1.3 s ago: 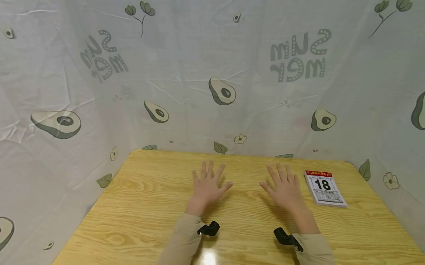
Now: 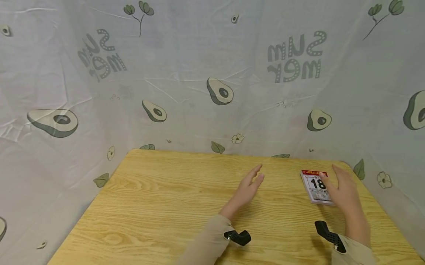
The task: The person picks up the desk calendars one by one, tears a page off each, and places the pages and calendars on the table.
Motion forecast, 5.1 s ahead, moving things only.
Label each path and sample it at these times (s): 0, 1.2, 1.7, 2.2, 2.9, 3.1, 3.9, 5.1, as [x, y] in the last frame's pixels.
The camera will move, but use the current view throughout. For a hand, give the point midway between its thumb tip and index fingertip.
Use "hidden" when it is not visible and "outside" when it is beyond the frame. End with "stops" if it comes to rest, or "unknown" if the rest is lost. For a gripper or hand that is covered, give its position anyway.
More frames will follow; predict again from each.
left hand: [266, 168] [289, 175] unknown
right hand: [331, 169] [354, 183] [354, 184] [353, 183] [355, 184] stops

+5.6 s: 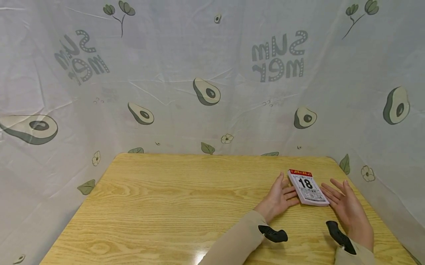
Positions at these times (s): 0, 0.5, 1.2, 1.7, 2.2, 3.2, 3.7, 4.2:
tear-off desk calendar with red header: [307, 187] [307, 188] [305, 187] [305, 186] [300, 181] [285, 175] [277, 175] [274, 176]
left hand: [290, 177] [295, 177] [298, 183] [297, 184] [290, 181] [274, 176] [267, 176] [263, 177]
right hand: [342, 179] [338, 177] [338, 176] [336, 177] [332, 172] [311, 165] [300, 166] [292, 168]

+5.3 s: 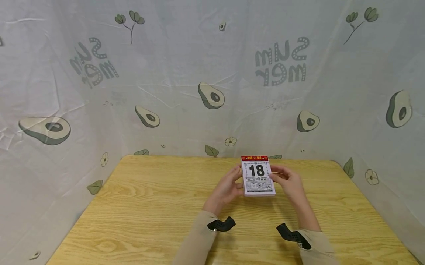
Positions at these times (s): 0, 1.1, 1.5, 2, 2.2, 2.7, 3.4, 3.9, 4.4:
tear-off desk calendar with red header: [258, 175] [245, 175] [241, 174] [235, 171] stops
left hand: [245, 165] [233, 162] [230, 162] [224, 160] stops
right hand: [274, 170] [261, 171] [259, 170] [256, 169] [250, 171] [236, 182] [233, 187] stops

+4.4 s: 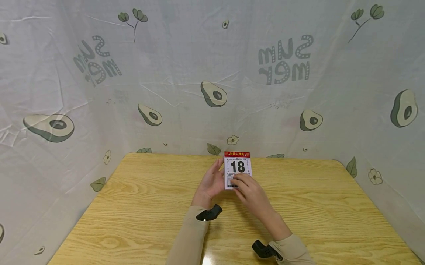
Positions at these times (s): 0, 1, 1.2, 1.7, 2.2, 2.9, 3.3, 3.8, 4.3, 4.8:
left hand: [226, 158] [228, 159] [230, 160] [231, 161] [233, 162] stops
right hand: [236, 185] [237, 184] [238, 184] [240, 185] [241, 184] [246, 179] [249, 176] [253, 173] [258, 171] [261, 171]

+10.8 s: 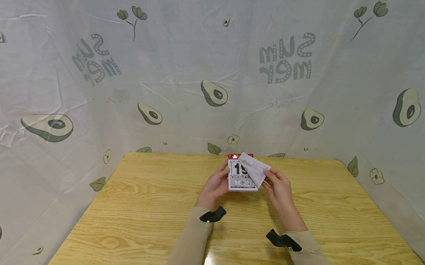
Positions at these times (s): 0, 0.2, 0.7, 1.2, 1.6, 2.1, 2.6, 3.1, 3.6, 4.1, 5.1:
white calendar page numbered 18: [255, 169] [256, 169] [256, 167] [256, 167] [256, 167] [258, 166] [258, 166] [260, 164] [261, 165] [264, 166] [268, 165]
right hand: [269, 169] [270, 169] [271, 169] [271, 169] [271, 169] [273, 169] [273, 168] [276, 169] [278, 168] [281, 167] [286, 165]

